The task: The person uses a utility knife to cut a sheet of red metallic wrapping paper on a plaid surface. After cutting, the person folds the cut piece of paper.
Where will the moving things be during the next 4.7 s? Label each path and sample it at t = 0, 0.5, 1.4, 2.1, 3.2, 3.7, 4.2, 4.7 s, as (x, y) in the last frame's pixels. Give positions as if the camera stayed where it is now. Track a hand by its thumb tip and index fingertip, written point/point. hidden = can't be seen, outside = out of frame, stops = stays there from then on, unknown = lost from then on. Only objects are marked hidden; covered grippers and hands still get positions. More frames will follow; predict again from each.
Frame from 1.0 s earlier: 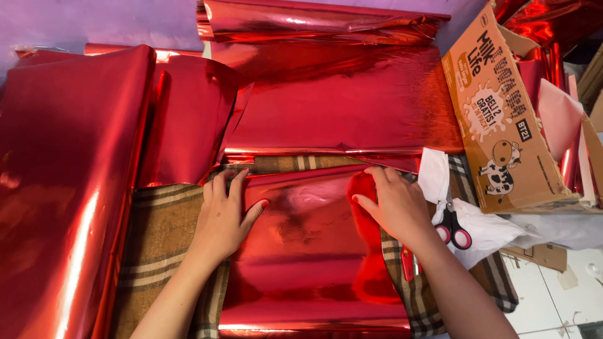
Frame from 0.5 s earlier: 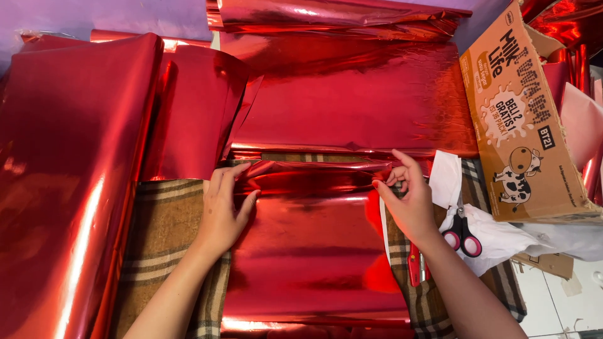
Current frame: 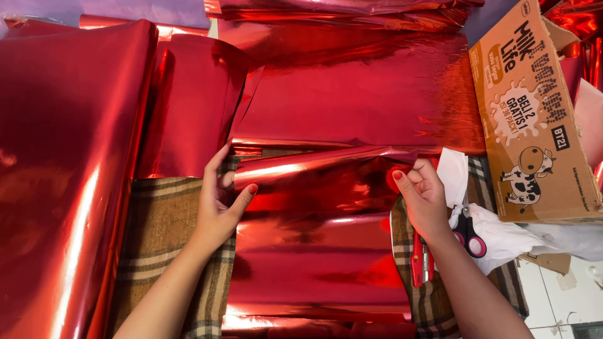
cut sheet of red metallic wrapping paper with white back: (317, 231) (316, 226) (383, 190) (323, 231) (323, 224) (322, 228) (324, 240) (328, 252)
left hand: (254, 188)/(227, 147) (247, 185)/(223, 143) (249, 241)/(253, 227) (260, 290)/(265, 289) (261, 206)/(260, 203) (256, 190)/(252, 191) (249, 214)/(258, 199) (246, 228)/(266, 215)
right hand: (396, 176)/(398, 170) (391, 184)/(404, 172) (491, 196)/(503, 190) (417, 269)/(403, 265) (372, 182)/(377, 186) (375, 177)/(378, 178) (397, 189)/(390, 179) (410, 197)/(397, 189)

